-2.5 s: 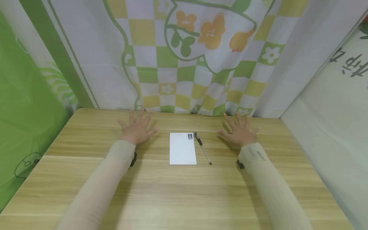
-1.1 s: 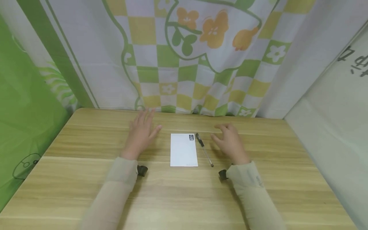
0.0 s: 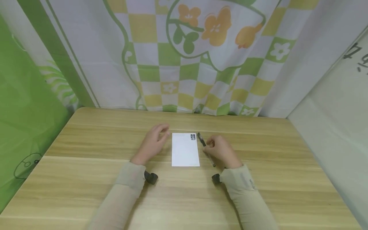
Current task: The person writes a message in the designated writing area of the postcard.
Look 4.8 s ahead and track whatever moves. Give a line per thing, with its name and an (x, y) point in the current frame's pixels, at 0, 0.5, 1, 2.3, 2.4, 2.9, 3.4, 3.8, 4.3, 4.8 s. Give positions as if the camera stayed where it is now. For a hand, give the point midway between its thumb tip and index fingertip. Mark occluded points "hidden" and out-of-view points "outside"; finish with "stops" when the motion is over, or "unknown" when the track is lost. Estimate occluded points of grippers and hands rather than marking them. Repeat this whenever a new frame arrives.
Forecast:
clear pen with black grip: (206, 150) (207, 149) (208, 149) (201, 147) (200, 147) (194, 150) (191, 151) (191, 148) (190, 147) (189, 144)
pen cap with black clip: (200, 135) (199, 136) (199, 136) (188, 133) (186, 133) (180, 137) (177, 143) (177, 142) (175, 139) (173, 138)
left hand: (172, 129) (174, 131) (174, 134) (178, 137) (178, 137) (179, 136) (179, 137) (179, 138) (177, 137) (174, 135)
right hand: (207, 147) (208, 147) (208, 147) (201, 145) (200, 146) (195, 148) (193, 149) (193, 148) (194, 144) (195, 143)

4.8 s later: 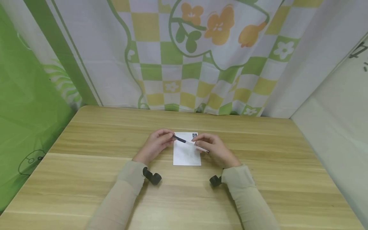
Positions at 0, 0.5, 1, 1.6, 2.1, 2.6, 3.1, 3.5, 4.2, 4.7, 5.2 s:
clear pen with black grip: (190, 144) (191, 141) (193, 141) (196, 140) (197, 138) (198, 138) (198, 138) (198, 139) (198, 139) stops

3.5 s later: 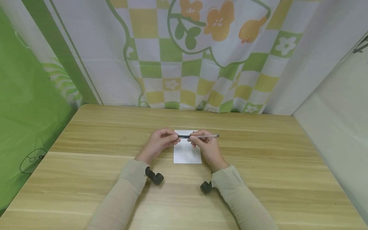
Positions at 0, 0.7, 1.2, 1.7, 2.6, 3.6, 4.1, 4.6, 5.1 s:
pen cap with black clip: (179, 136) (178, 136) (178, 135) (177, 135) (169, 130) (157, 127) (152, 127) (149, 128) (148, 129)
left hand: (180, 136) (179, 136) (178, 135) (176, 135) (169, 130) (158, 127) (154, 126) (151, 127) (151, 129)

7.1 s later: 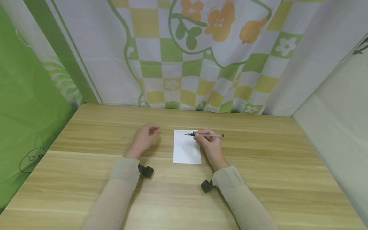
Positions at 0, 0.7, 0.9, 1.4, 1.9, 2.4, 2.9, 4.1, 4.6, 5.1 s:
clear pen with black grip: (204, 135) (205, 135) (205, 135) (205, 135) (204, 134) (203, 133) (200, 130) (193, 129) stops
left hand: (162, 129) (171, 133) (173, 135) (177, 140) stops
right hand: (198, 133) (199, 133) (199, 133) (199, 133) (198, 133) (197, 132) (193, 128) (187, 129) stops

